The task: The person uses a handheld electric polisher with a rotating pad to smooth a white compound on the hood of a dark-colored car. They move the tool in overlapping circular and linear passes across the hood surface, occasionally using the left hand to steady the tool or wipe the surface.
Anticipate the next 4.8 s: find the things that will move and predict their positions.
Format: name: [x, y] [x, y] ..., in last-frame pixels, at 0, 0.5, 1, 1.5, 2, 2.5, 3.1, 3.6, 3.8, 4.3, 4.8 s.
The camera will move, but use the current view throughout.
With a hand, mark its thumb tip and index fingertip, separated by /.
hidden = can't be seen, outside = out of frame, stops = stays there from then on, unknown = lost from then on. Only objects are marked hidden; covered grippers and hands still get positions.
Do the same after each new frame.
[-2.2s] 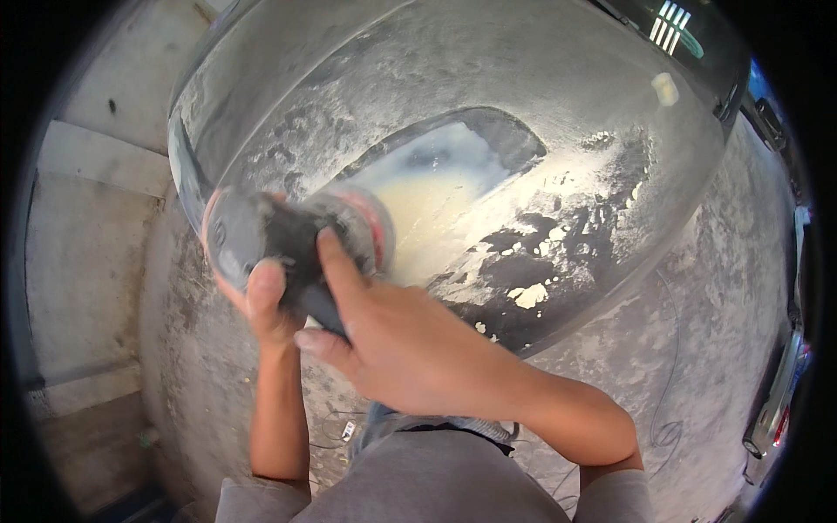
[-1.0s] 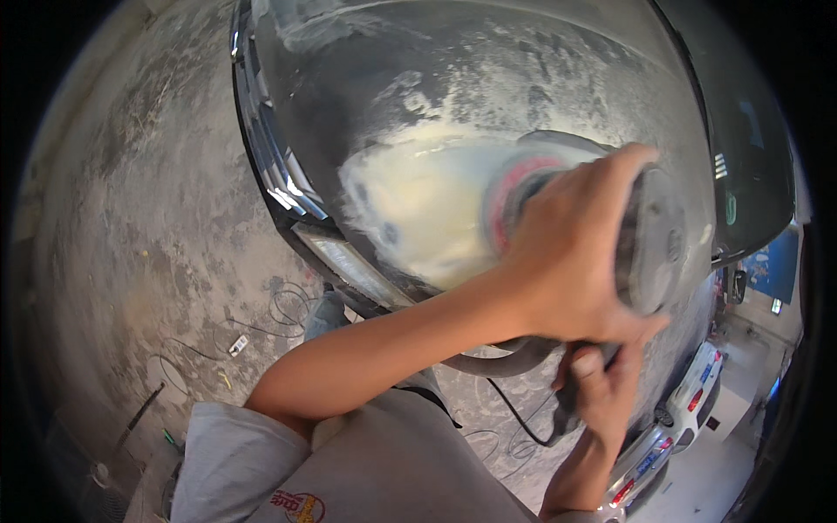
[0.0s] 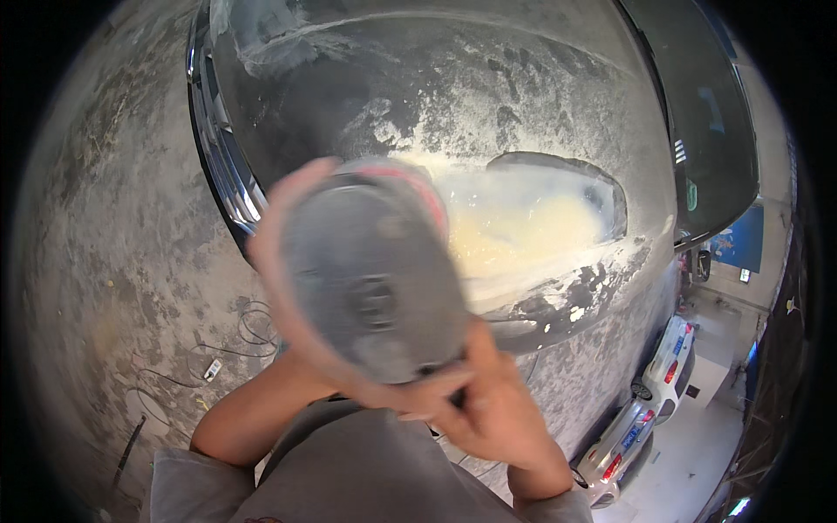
gray electric polisher with red-rimmed pad: [373, 268] [412, 239] [614, 227] [636, 223] [607, 214] [630, 206] [614, 210] [638, 214] [558, 227] [549, 208] [648, 217]
left hand: [466, 379]/[359, 148] [494, 334]/[407, 109] [647, 292]/[646, 160] [654, 279]/[662, 166] [640, 273]/[595, 110] [656, 258]/[630, 127] [648, 269]/[609, 118] [657, 264]/[649, 141] [603, 279]/[540, 106] [610, 275]/[532, 85] [664, 262]/[657, 154]
right hand: [413, 402]/[447, 320] [418, 395]/[459, 318] [598, 311]/[584, 303] [625, 296]/[607, 286] [575, 325]/[575, 279] [611, 285]/[600, 245] [592, 307]/[585, 267] [625, 281]/[602, 261] [535, 343]/[534, 286] [528, 333]/[537, 277] [622, 287]/[625, 246]

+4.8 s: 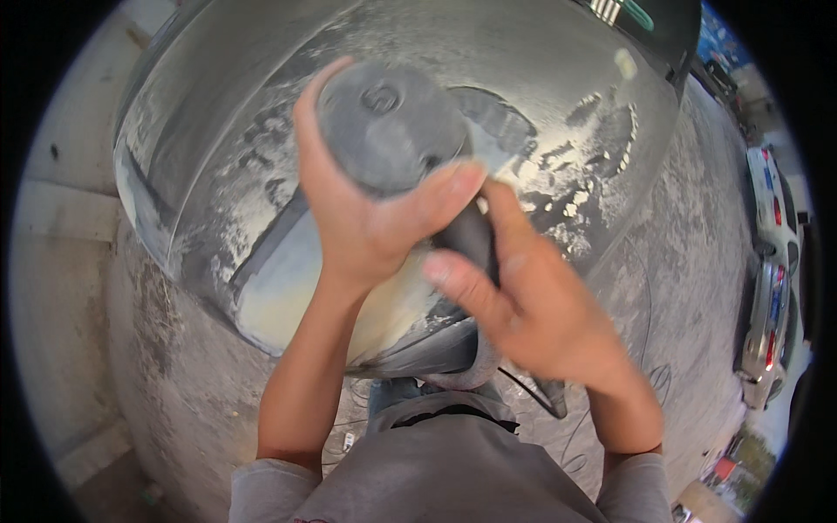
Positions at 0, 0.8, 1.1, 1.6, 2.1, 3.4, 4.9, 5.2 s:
gray electric polisher with red-rimmed pad: [399, 141] [497, 63] [432, 106] [485, 66] [494, 52] [555, 145] [506, 53] [510, 79]
left hand: [476, 166]/[352, 63] [530, 54]/[441, 2] [487, 99]/[365, 50] [551, 54]/outside [565, 31]/[534, 8] [599, 116]/[551, 49] [559, 29]/[532, 11] [584, 89]/[515, 41]
right hand: [427, 264]/[460, 180] [515, 128]/[523, 116] [485, 202]/[491, 146] [506, 123]/[521, 118] [507, 77]/[532, 90] [549, 153]/[559, 172] [518, 86]/[554, 108] [536, 125]/[549, 137]

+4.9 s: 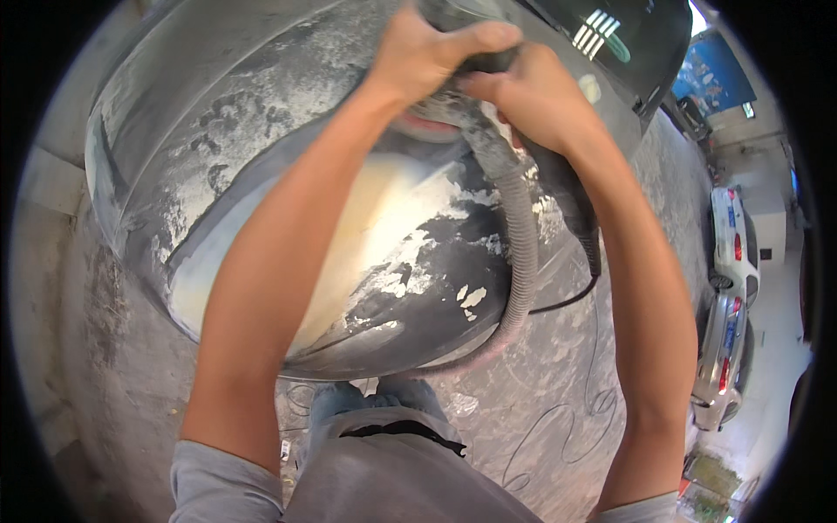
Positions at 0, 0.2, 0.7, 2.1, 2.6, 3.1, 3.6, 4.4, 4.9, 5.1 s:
gray electric polisher with red-rimmed pad: [458, 59] [455, 84] [196, 353] [255, 341] [432, 153] [192, 380] [417, 178] [443, 185] [271, 318] [223, 388]
left hand: [512, 37]/[493, 21] [524, 91]/[468, 48] [195, 410]/[170, 298] [273, 411]/[231, 286] [527, 202]/[415, 116] [201, 441]/[179, 342] [497, 242]/[386, 141] [510, 257]/[425, 155] [299, 414]/[207, 307] [245, 444]/[181, 372]
right hand: [465, 93]/[500, 118] [474, 130]/[488, 144] [250, 421]/[250, 308] [319, 406]/[306, 294] [463, 236]/[468, 241] [259, 444]/[250, 326] [456, 282]/[465, 282] [470, 287]/[480, 283] [341, 430]/[347, 324] [287, 460]/[244, 356]

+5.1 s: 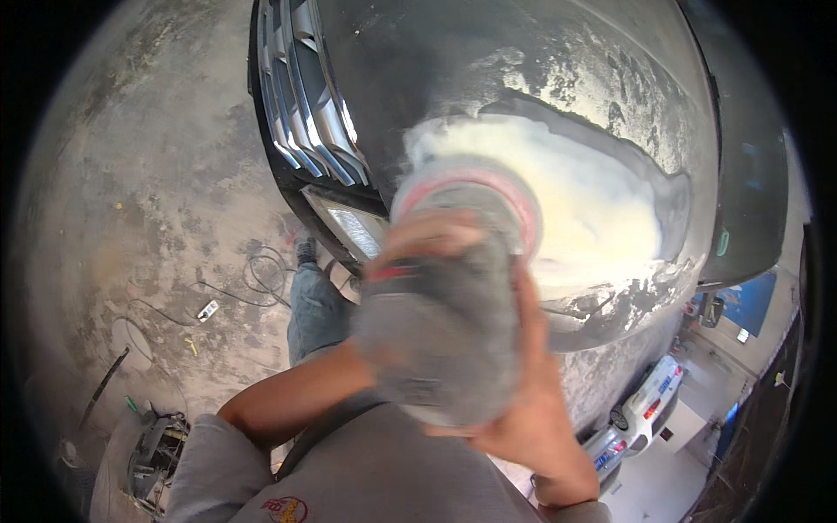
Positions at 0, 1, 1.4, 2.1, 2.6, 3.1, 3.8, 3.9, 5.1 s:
gray electric polisher with red-rimmed pad: [451, 290] [372, 312] [376, 319] [397, 337] [414, 330] [471, 326] [385, 321] [398, 327] [406, 296]
left hand: [455, 382]/[439, 236] [384, 341]/[354, 277] [390, 345]/[351, 289] [406, 362]/[381, 316] [403, 368]/[394, 319] [446, 355]/[451, 288] [402, 355]/[379, 298] [404, 360]/[385, 307] [416, 331]/[402, 247]
right hand: [454, 406]/[528, 279] [387, 399]/[436, 299] [385, 405]/[435, 310] [396, 413]/[452, 328] [396, 404]/[473, 330] [404, 401]/[519, 314] [378, 405]/[448, 316] [383, 408]/[458, 325] [374, 379]/[476, 279]

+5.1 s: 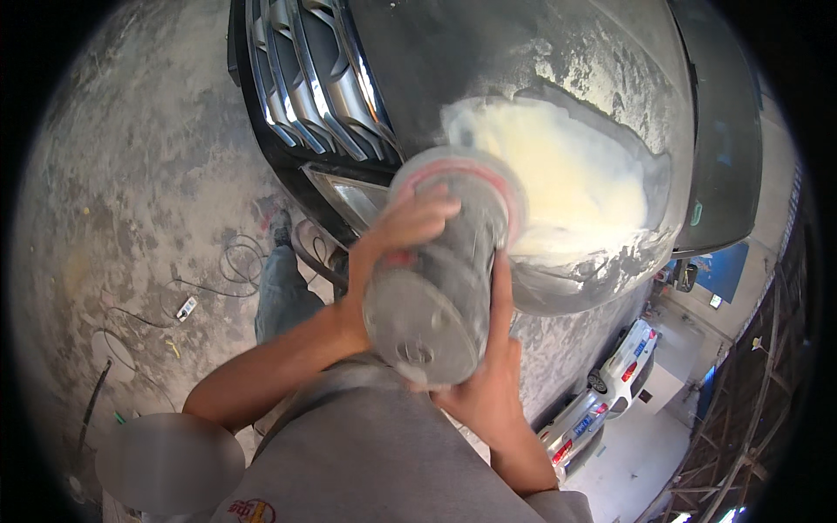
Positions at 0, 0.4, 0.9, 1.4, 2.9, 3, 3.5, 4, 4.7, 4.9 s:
gray electric polisher with red-rimmed pad: [442, 268] [427, 271] [377, 216] [403, 171] [642, 175] [624, 179] [636, 187] [651, 189] [578, 185] [508, 194]
left hand: [453, 302]/[441, 219] [431, 289]/[424, 214] [416, 269]/[419, 155] [468, 282]/[454, 120] [671, 266]/[699, 115] [656, 271]/[672, 110] [683, 281]/[693, 118] [688, 267]/[702, 128] [628, 289]/[593, 83] [599, 315]/[529, 54]
right hand: [408, 355]/[508, 248] [400, 357]/[494, 244] [368, 321]/[463, 191] [378, 309]/[470, 176] [596, 263]/[597, 252] [575, 278]/[577, 256] [574, 297]/[592, 252] [606, 292]/[602, 270] [558, 296]/[577, 231] [516, 321]/[535, 228]

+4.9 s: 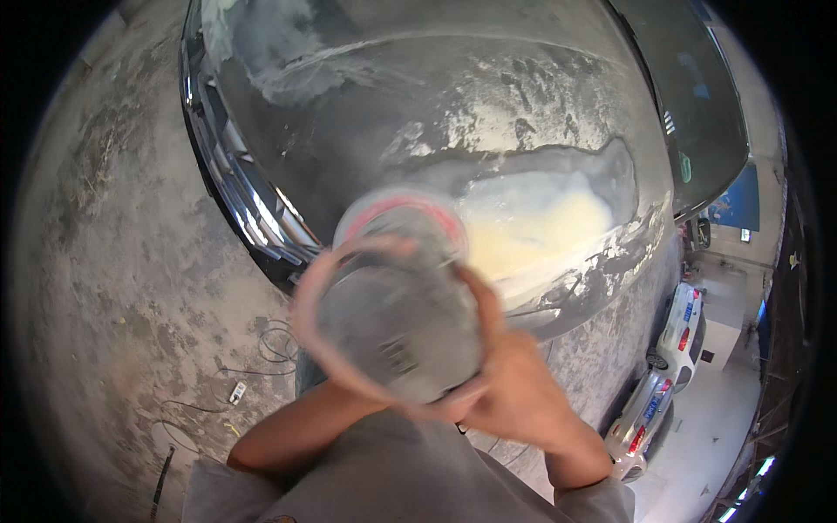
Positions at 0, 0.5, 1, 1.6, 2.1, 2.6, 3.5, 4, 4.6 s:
gray electric polisher with red-rimmed pad: [399, 301] [350, 325] [363, 324] [521, 252] [492, 254] [526, 217] [550, 253] [652, 229] [501, 306]
left hand: [491, 381]/[332, 227] [420, 417]/[289, 274] [403, 419]/[343, 292] [556, 343]/[511, 204] [550, 344]/[507, 194] [584, 296]/[556, 179] [591, 330]/[549, 205] [674, 274]/[653, 197] [548, 354]/[498, 242]
right hand: [461, 379]/[457, 300] [413, 400]/[427, 301] [390, 404]/[431, 300] [508, 341]/[513, 331] [502, 344]/[546, 255] [533, 319]/[559, 249] [545, 327]/[567, 282] [637, 272]/[650, 257] [505, 365]/[529, 319]

